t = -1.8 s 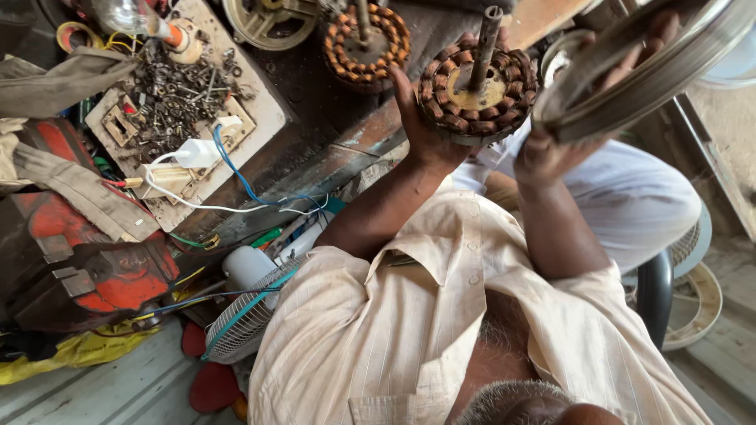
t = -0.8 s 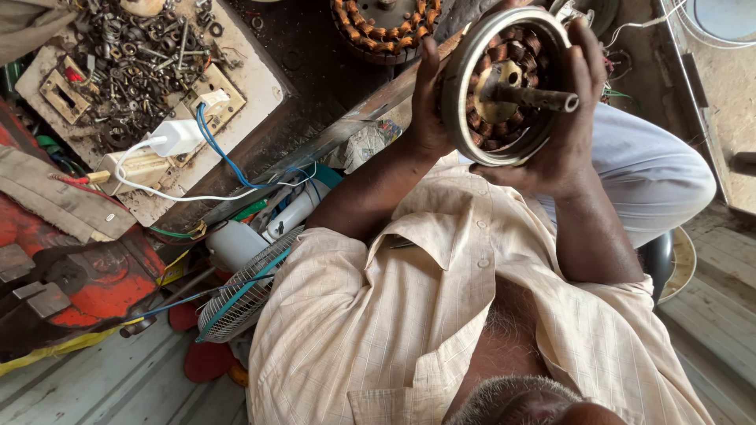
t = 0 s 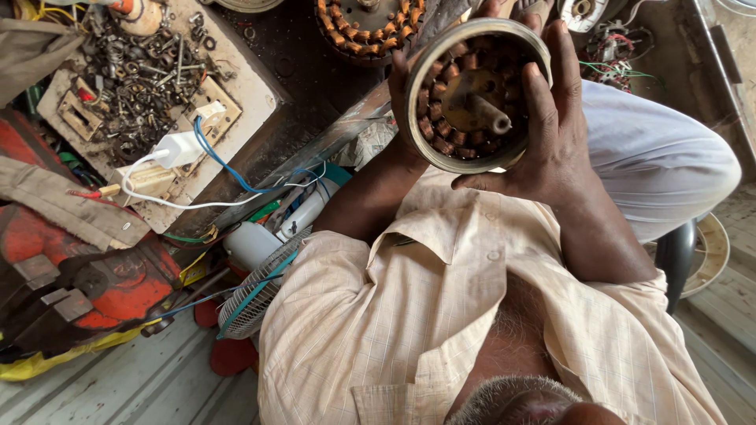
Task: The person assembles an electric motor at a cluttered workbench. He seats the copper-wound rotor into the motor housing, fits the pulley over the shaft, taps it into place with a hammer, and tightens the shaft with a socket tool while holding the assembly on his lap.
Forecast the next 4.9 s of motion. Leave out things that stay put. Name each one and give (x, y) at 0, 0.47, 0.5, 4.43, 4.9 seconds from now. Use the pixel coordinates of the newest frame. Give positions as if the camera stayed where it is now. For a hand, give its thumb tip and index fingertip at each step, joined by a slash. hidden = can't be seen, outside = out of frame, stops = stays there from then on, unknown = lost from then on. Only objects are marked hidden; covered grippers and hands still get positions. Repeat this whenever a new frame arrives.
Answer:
dark copper-wound rotor with shaft: (472, 102) (486, 114) (486, 114) hidden hidden
metal motor housing ring: (478, 97) (491, 111) (491, 111) (624, 43) (622, 45)
left hand: (391, 51)/(499, 14) (412, 67)/(509, 27) (413, 66)/(509, 28) outside outside
right hand: (459, 184)/(538, 68) (457, 188)/(547, 92) (459, 190)/(551, 92) (610, 94)/(680, 15) (612, 91)/outside

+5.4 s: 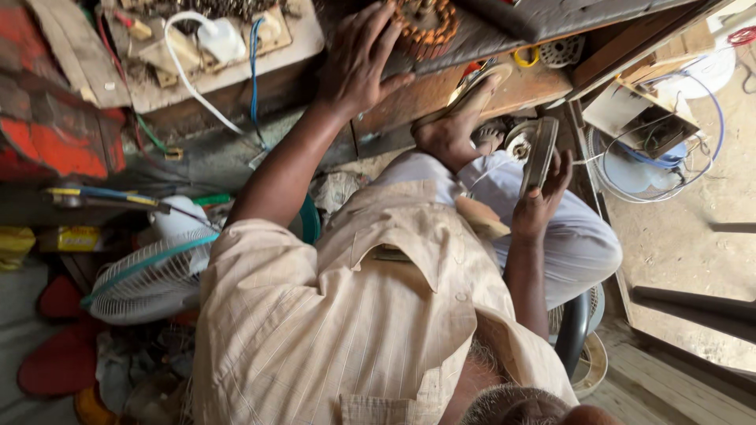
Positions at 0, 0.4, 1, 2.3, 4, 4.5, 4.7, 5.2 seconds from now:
metal motor housing ring: (539, 158) (547, 121) (574, 12) (506, 128) (501, 165) (491, 184) (494, 190) (493, 180)
spoked metal motor end cover: outside outside outside outside hidden outside outside (428, 18)
right hand: (538, 187)/(577, 137) (540, 174)/(594, 105) (567, 47)/outside (513, 172)/(538, 105) (513, 204)/(520, 150) (505, 224)/(513, 164) (509, 229)/(515, 172) (505, 226)/(517, 159)

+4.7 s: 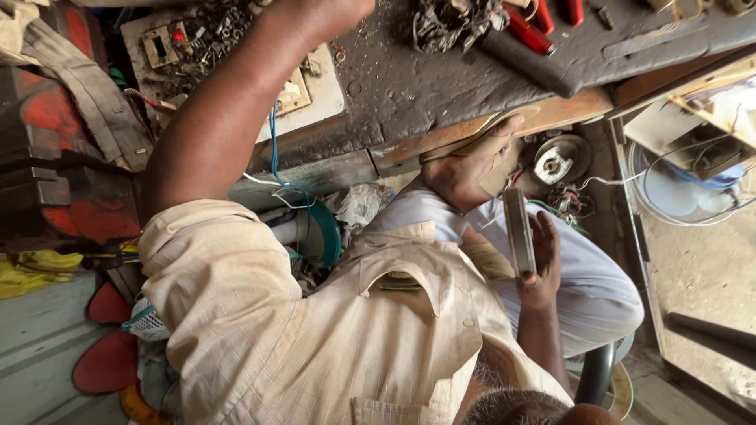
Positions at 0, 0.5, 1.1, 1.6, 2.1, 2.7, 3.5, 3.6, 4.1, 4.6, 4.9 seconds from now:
metal motor housing ring: (519, 233) (517, 228) (524, 189) (484, 105) (450, 104) (451, 103) stops
spoked metal motor end cover: (399, 6) (454, 72) (444, 94) (447, 103) stops
right hand: (531, 281)/(543, 212) (527, 283)/(544, 206) (508, 252)/(585, 168) (459, 174)/(530, 66) (431, 160)/(489, 63) (430, 160)/(485, 65) (518, 132)/(574, 76) (527, 128)/(573, 81) (483, 120)/(504, 65) (483, 117)/(502, 69) (476, 129)/(500, 67)

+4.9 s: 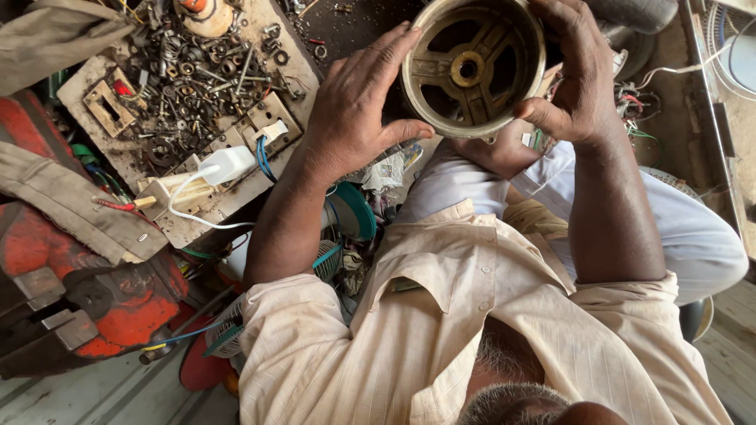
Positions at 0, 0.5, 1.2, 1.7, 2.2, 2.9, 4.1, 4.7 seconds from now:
left hand: (432, 139)/(409, 29) (433, 136)/(408, 30) (430, 137)/(390, 22) (434, 141)/(390, 24) (434, 139)/(391, 25) (433, 141)/(393, 23) stops
right hand: (516, 110)/(539, 3) (508, 122)/(539, 2) (504, 137)/(527, 9) (496, 143)/(521, 26) (494, 143)/(522, 34) (490, 141)/(527, 43) (495, 140)/(527, 41) (480, 134)/(519, 44)

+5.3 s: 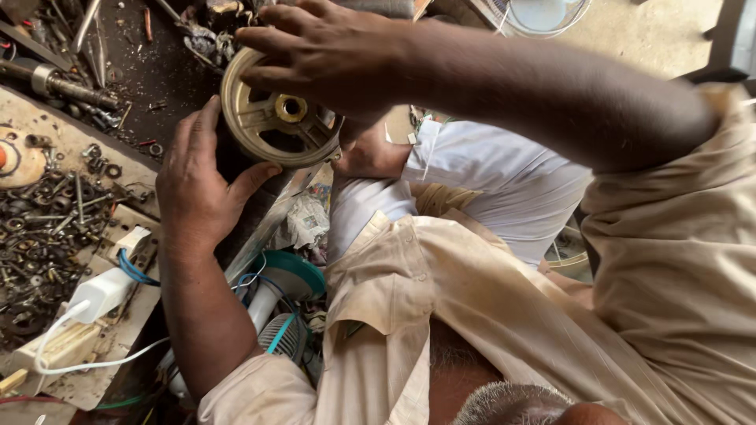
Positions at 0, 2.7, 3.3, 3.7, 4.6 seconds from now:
metal motor housing ring: (281, 106) (284, 114) (288, 120) (288, 107) (272, 90)
spoked metal motor end cover: (289, 109) (284, 121) (285, 122) (283, 111) (274, 97)
left hand: (282, 169)/(209, 97) (320, 169)/(209, 98) (324, 172)/(205, 100) (321, 166)/(206, 91) (297, 155)/(208, 80)

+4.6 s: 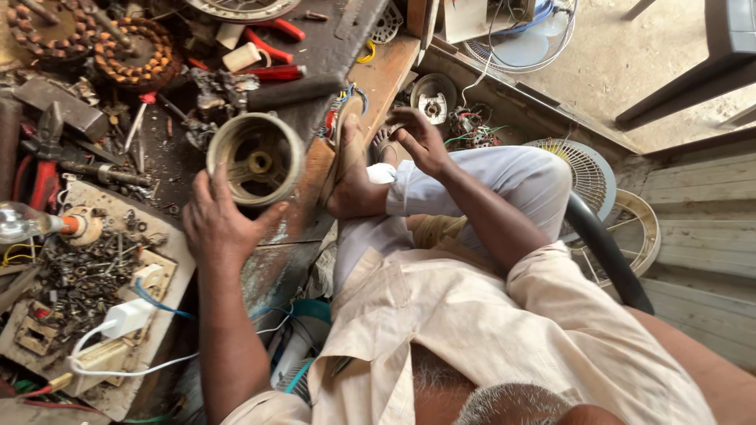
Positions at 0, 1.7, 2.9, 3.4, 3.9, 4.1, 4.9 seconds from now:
orange copper-wound rotor with shaft: (135, 54) (135, 54) (135, 54) (126, 114) (116, 174) (197, 214) (270, 152)
left hand: (286, 205)/(215, 160) (295, 188)/(269, 173) unknown
right hand: (393, 128)/(387, 105) (379, 184)/(369, 156) (390, 203)/(379, 177) (389, 204)/(378, 178) (389, 196)/(380, 175) (399, 216)/(388, 192) (416, 227)/(403, 204)

